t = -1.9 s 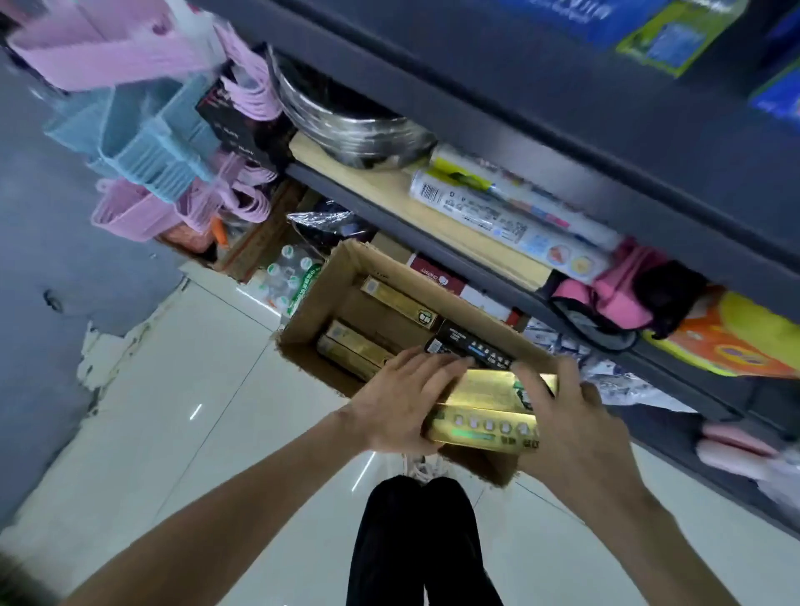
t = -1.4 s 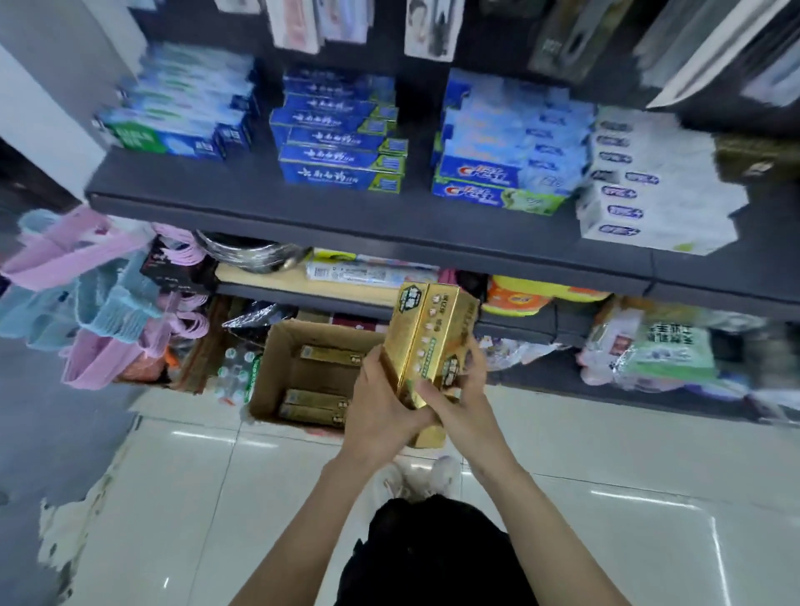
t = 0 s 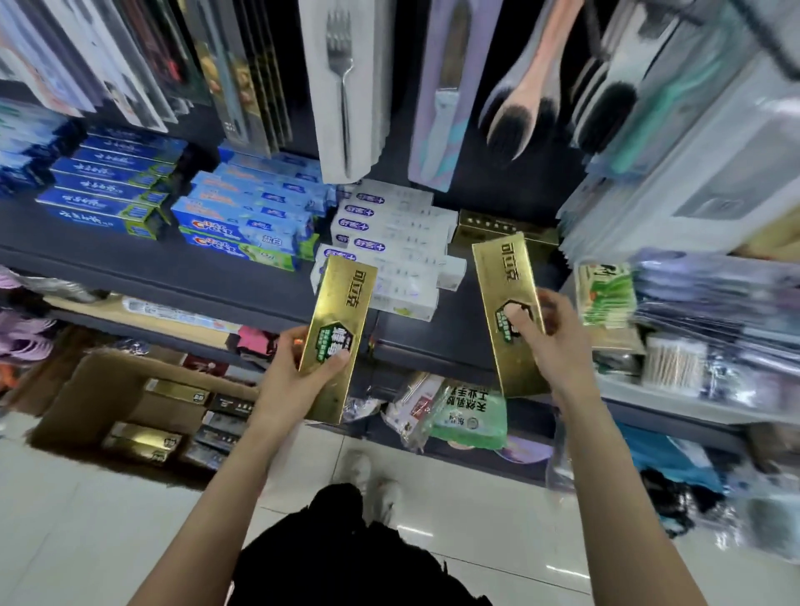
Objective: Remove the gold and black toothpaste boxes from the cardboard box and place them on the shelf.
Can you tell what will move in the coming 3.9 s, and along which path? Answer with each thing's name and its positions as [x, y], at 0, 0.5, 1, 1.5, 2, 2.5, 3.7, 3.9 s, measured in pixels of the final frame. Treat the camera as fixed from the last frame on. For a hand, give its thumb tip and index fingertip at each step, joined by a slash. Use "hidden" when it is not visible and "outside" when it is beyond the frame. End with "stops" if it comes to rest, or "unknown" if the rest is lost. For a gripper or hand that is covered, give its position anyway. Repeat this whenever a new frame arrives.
gold toothpaste box: [512, 315] [508, 237] [512, 232] stops
gold toothpaste box: [335, 337] [382, 289] [385, 272] [450, 245] [501, 252] [501, 227] hidden hidden
left hand: [346, 353]/[318, 331] [393, 300]/[366, 286] [385, 285]/[368, 267] [450, 308]/[436, 246] [433, 289]/[426, 254] [406, 299]/[404, 260] [127, 469]/[136, 450] [1, 495]/[12, 478]
right hand: [506, 306]/[526, 290] [517, 255]/[524, 220] [484, 244]/[489, 222] [447, 272]/[462, 245] [506, 282]/[518, 239] [516, 241]/[515, 211] [253, 410]/[246, 400] [179, 427]/[176, 415]

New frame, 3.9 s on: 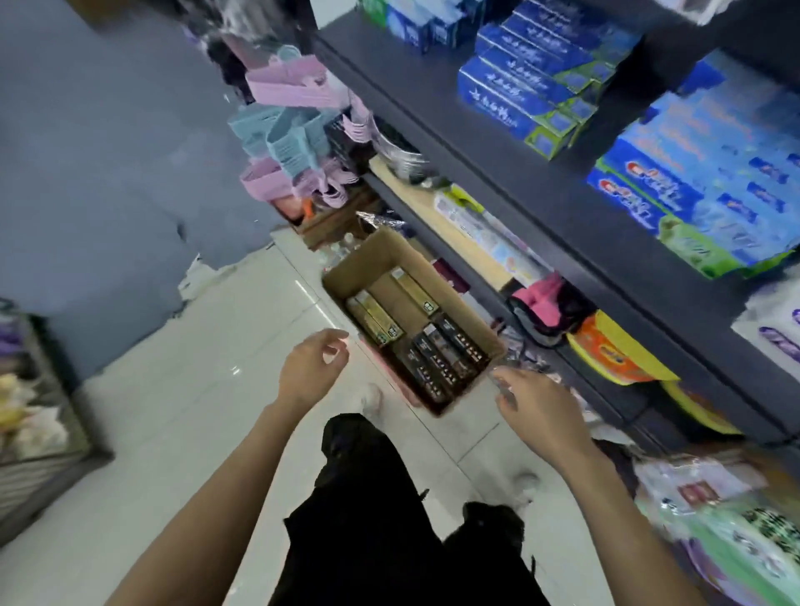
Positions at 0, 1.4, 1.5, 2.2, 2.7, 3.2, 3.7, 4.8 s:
gold toothpaste box: [379, 315] [379, 290] [379, 286] [381, 281] [606, 490] outside outside outside
gold toothpaste box: [368, 322] [370, 303] [371, 296] [358, 283] [608, 451] [745, 542] outside outside
left hand: [342, 351]/[350, 339] [337, 295]/[325, 276] [336, 292]/[324, 271] [382, 286]/[390, 230] [549, 502]/[624, 413] [785, 554]/[782, 530] outside outside
right hand: [499, 387]/[491, 367] [375, 322]/[379, 295] [372, 316]/[380, 290] [380, 267]/[434, 255] [649, 460]/[682, 420] outside outside outside

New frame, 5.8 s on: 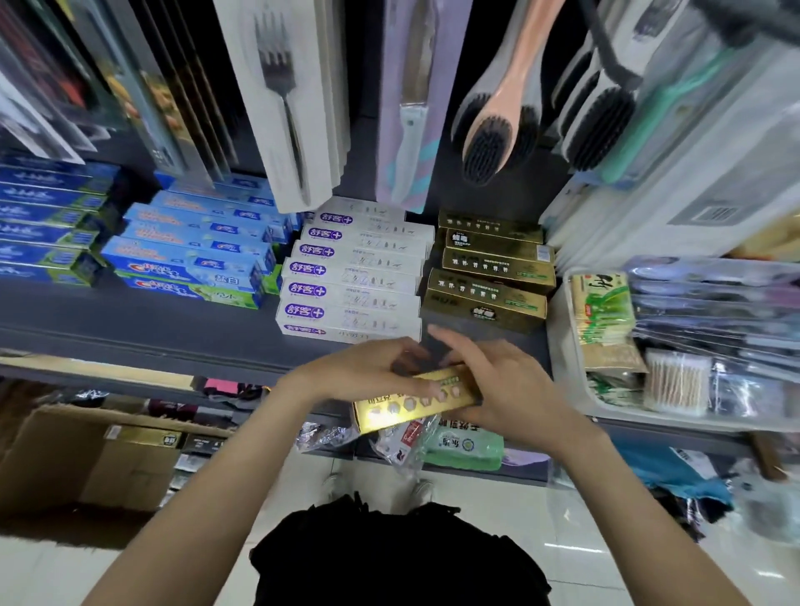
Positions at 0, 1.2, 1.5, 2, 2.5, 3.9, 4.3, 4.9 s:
gold toothpaste box: [416, 399] hidden hidden hidden hidden [492, 313] stops
gold toothpaste box: [144, 436] [144, 436] [144, 436] [146, 434] [166, 429] [89, 470] [211, 447] [302, 423]
left hand: [440, 382]/[436, 352] [123, 558]/[128, 544] outside [29, 527]/[5, 537] [46, 531]/[10, 534] outside [155, 448]/[164, 445] [256, 418]/[300, 450]
right hand: [441, 417]/[429, 329] [234, 486]/[226, 481] [123, 499]/[116, 488] [140, 463]/[130, 447] [156, 454]/[144, 427] outside/[4, 417] [169, 434]/[204, 353] [317, 401]/[316, 367]

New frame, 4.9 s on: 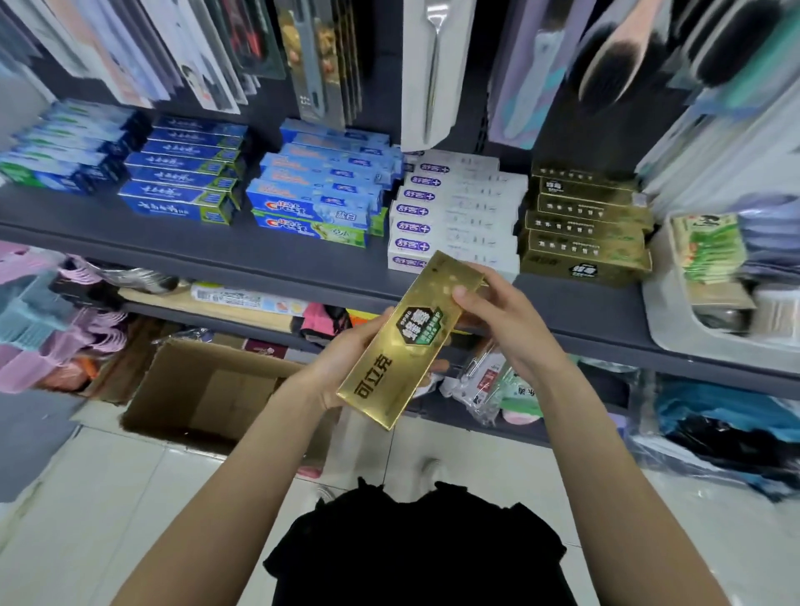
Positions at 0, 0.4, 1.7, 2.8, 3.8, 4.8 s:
gold toothpaste box: [411, 339] [423, 336] [594, 283] hidden hidden hidden
black toothpaste box: [283, 438] [283, 438] [283, 438] [283, 438] [286, 441] [98, 371]
black toothpaste box: [288, 420] [288, 420] [288, 420] [288, 420] [291, 421] [177, 382]
left hand: [399, 307]/[435, 335] [420, 307]/[453, 341] [564, 298]/[533, 249] [170, 432]/[173, 420] [265, 435]/[278, 434] [88, 403]/[118, 377]
right hand: [452, 293]/[448, 269] [468, 266]/[474, 279] [597, 311]/[619, 278] [260, 413]/[260, 407] [290, 430]/[302, 406] [193, 385]/[195, 366]

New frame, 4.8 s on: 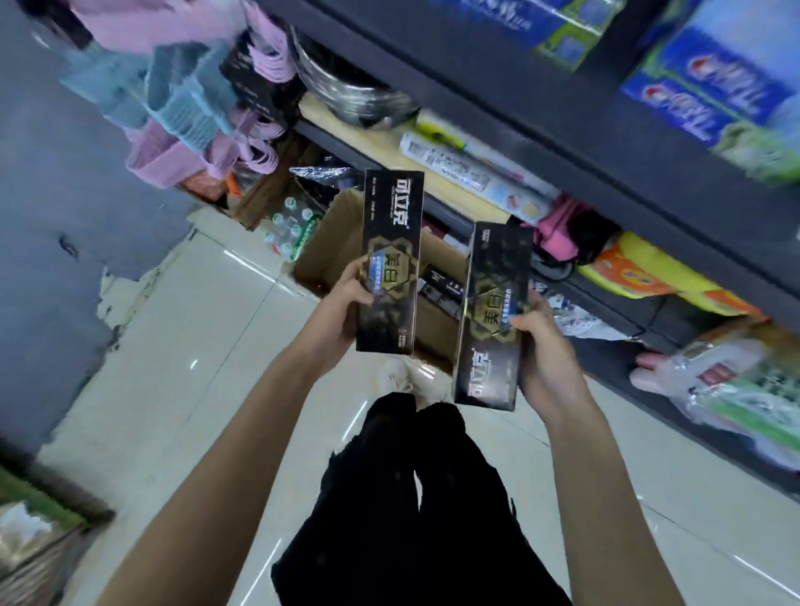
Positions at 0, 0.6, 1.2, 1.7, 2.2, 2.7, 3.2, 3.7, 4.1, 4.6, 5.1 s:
black toothpaste box: [390, 262] [714, 355] outside outside outside outside outside outside outside outside outside
black toothpaste box: [492, 315] [694, 387] outside outside outside outside stops
left hand: [376, 302]/[390, 267] [647, 412]/[626, 305] outside outside outside outside outside outside outside outside outside
right hand: [500, 320]/[506, 295] [789, 348]/[685, 319] outside outside outside outside outside outside outside outside outside

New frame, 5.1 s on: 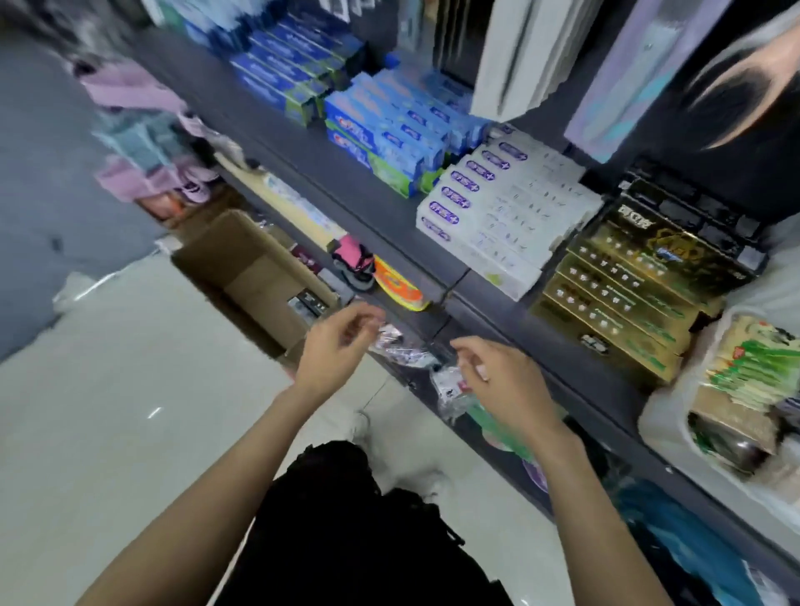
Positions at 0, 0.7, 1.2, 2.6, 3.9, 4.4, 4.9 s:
black toothpaste box: [304, 311] [304, 311] [303, 313] [159, 217] [470, 287] [511, 250] [531, 255]
black toothpaste box: [315, 304] [315, 304] [312, 302] [214, 234] [655, 352] [671, 285] [674, 248]
left hand: [376, 320]/[386, 316] [213, 296]/[221, 292] [287, 309]/[296, 291] [129, 232]/[137, 222] [451, 314]/[440, 287] [500, 283]/[482, 255] [512, 291]/[502, 251]
right hand: [461, 357]/[450, 341] [267, 308]/[269, 295] [297, 321]/[314, 298] [195, 234]/[221, 214] [679, 359]/[745, 338] [679, 328]/[755, 329] [650, 271]/[689, 246]

